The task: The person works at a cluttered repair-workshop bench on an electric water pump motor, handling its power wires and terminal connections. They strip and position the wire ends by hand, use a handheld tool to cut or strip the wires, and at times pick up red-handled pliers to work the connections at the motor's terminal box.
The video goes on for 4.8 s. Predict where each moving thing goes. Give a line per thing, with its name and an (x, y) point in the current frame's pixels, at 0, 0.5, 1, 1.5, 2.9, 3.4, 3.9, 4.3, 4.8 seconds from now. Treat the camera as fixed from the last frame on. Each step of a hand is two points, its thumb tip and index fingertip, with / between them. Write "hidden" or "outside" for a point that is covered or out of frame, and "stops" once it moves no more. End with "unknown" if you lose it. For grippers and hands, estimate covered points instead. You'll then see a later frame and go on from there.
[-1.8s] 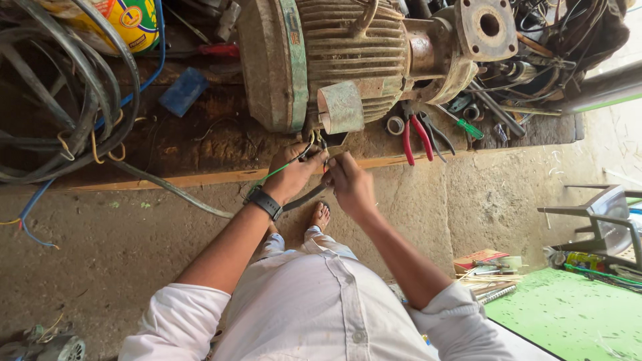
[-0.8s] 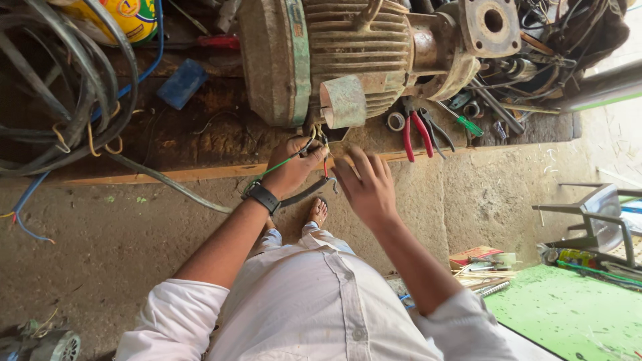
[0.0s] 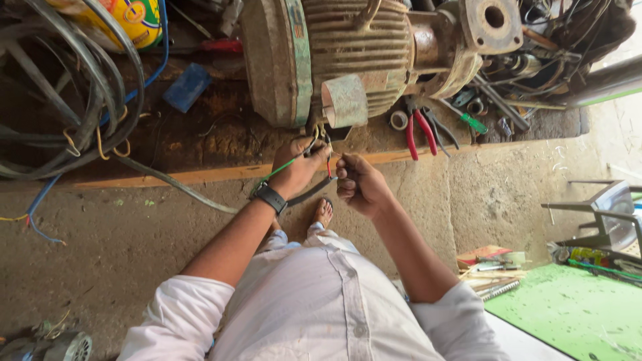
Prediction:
dark-handled wire cutters: (436, 126) (436, 126) (436, 126) (436, 126) (485, 132) (417, 161) (371, 185) (354, 193) (351, 198)
grey power cable: (185, 189) (184, 187) (188, 188) (244, 192) (297, 206) (270, 199) (240, 208) (223, 214) (217, 216)
thin green wire: (279, 170) (277, 167) (271, 170) (251, 199) stops
left hand: (329, 150)/(325, 148) (330, 150)/(324, 149) (327, 152)/(322, 147) (353, 204)/(349, 195) (391, 190)/(384, 188) (378, 184)/(374, 169) (365, 186)/(356, 176) (351, 194)/(343, 180) (346, 198)/(344, 186)
right hand: (348, 155)/(340, 164) (337, 161)/(340, 159) (348, 156)/(346, 157) (415, 195)/(414, 195) (500, 147)/(498, 142) (437, 187)/(427, 178) (393, 210)/(402, 204) (372, 218)/(378, 210) (364, 224)/(371, 213)

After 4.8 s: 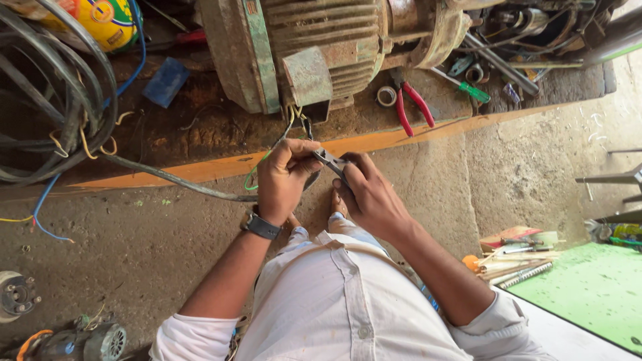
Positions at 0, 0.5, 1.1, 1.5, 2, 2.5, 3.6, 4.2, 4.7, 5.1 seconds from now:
dark-handled wire cutters: (334, 164) (335, 162) (340, 165) (339, 162) (358, 156) (344, 159) (344, 161) (344, 148) (350, 150) (341, 150)
grey power cable: (181, 182) (181, 178) (186, 175) (188, 179) (188, 185) (192, 183) (179, 199) (173, 202) (176, 203) (178, 200)
left hand: (319, 159)/(314, 147) (318, 156)/(314, 145) (328, 156)/(320, 146) (332, 154)/(325, 143) (335, 161)/(331, 156) (339, 155)/(336, 154) (353, 165)/(322, 159) (344, 147)/(319, 148) (336, 153)/(333, 146) (333, 152)/(329, 151)
right hand: (336, 184)/(344, 173) (340, 177)/(349, 167) (339, 171)/(350, 163) (336, 167)/(352, 163) (377, 156)/(379, 144) (357, 168)/(354, 143) (345, 170)/(358, 172) (337, 160)/(345, 168) (348, 164)/(353, 154) (347, 167)/(353, 137)

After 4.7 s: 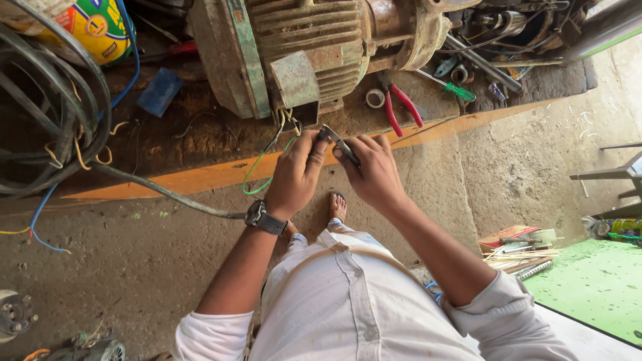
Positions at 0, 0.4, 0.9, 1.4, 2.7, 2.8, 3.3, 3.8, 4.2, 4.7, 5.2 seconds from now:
dark-handled wire cutters: (341, 145) (332, 145) (333, 147) (340, 148) (413, 138) (408, 137) (390, 144) (416, 140) (387, 149) (380, 142) (364, 147)
grey power cable: (174, 196) (175, 194) (174, 187) (174, 192) (219, 173) (226, 174) (270, 180) (268, 182) (254, 181) (228, 173) (210, 174)
left hand: (326, 145)/(323, 139) (323, 145)/(320, 145) (345, 158)/(315, 142) (350, 158)/(318, 147) (345, 142)/(333, 127) (350, 143)/(333, 127) (375, 136)/(369, 124) (371, 143)/(356, 127) (359, 152)/(352, 129) (353, 145)/(350, 137) (349, 143)/(344, 139)
right hand: (338, 156)/(342, 147) (337, 159)/(342, 130) (334, 172)/(337, 162) (341, 175)/(339, 159) (412, 146)/(398, 139) (410, 149)/(397, 141) (396, 152)/(376, 150) (418, 150)/(411, 147) (397, 159)/(385, 134) (379, 149)/(372, 153) (370, 157)/(365, 137)

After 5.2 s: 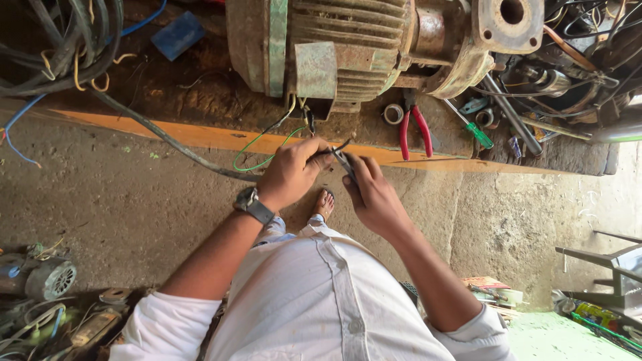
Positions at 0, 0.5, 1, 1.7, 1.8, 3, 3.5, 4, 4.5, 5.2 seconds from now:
dark-handled wire cutters: (345, 165) (341, 163) (350, 157) (350, 152) (349, 152) (376, 170) (356, 163) (357, 168) (356, 169) (345, 157)
grey power cable: (173, 142) (169, 146) (165, 151) (167, 144) (166, 144) (188, 147) (191, 145) (189, 144) (186, 148) (171, 154)
left hand: (330, 157)/(327, 150) (348, 178)/(325, 150) (347, 163)/(321, 154) (359, 164)/(328, 152) (353, 161)/(328, 152) (343, 162)/(339, 154) (346, 153)/(340, 148) (344, 156)/(342, 150) (340, 161)/(341, 152) (352, 165)/(320, 150)
right hand: (347, 178)/(350, 155) (340, 181)/(342, 170) (344, 192)/(341, 163) (347, 187)/(341, 153) (346, 188)/(340, 152) (373, 183)/(368, 172) (359, 178)/(360, 151) (352, 175)/(355, 167) (353, 177)/(360, 175) (341, 185)/(335, 148)

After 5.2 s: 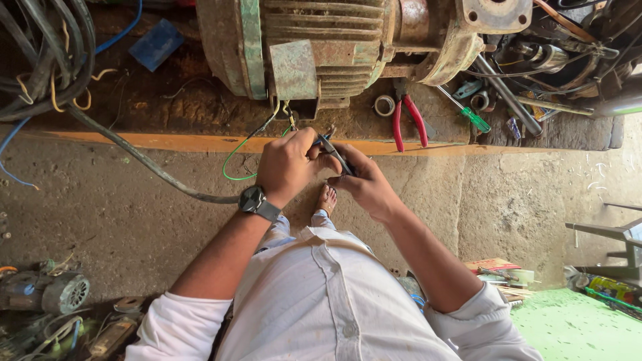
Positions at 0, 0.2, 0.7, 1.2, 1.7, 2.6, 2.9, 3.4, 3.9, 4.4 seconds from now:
dark-handled wire cutters: (335, 156) (339, 155) (341, 146) (334, 150) (335, 156) (344, 151) (348, 161) (346, 164) (342, 161) (345, 148)
left hand: (342, 164)/(309, 152) (333, 155)/(311, 149) (327, 144)/(316, 140) (347, 169)/(314, 149) (335, 159)/(306, 152) (340, 155)/(319, 146) (326, 152)/(325, 145) (332, 158)/(328, 147) (335, 160)/(319, 152) (339, 148)/(328, 136)
right hand: (333, 185)/(324, 148) (337, 187)/(326, 146) (331, 182)/(327, 143) (338, 173)/(337, 142) (329, 179)/(328, 140) (340, 165)/(339, 137) (345, 174)/(342, 151) (343, 175)/(341, 146) (336, 193)/(332, 146) (332, 175)/(337, 130)

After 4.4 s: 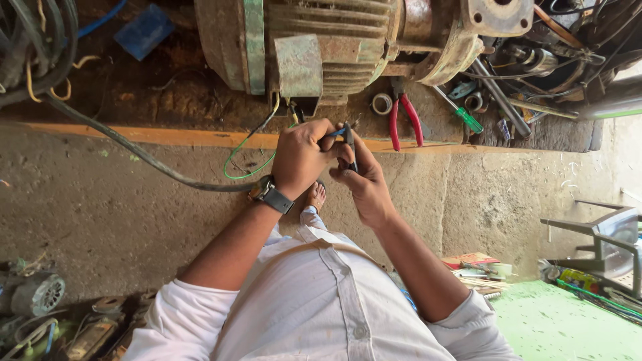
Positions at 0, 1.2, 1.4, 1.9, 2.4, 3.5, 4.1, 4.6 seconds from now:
dark-handled wire cutters: (350, 146) (344, 161) (346, 161) (351, 158) (356, 142) (340, 153) (338, 158) (351, 145)
left hand: (345, 147)/(334, 134) (324, 164)/(330, 146) (334, 161)/(332, 144) (344, 159)/(325, 151) (341, 136)/(340, 127) (326, 144)/(322, 139) (346, 167)/(317, 148) (345, 146)/(336, 136)
right hand: (337, 173)/(342, 128) (344, 177)/(349, 149) (343, 172)/(348, 148) (344, 188)/(343, 146) (339, 175)/(342, 135) (345, 168)/(347, 132) (331, 183)/(326, 146) (333, 179)/(338, 133)

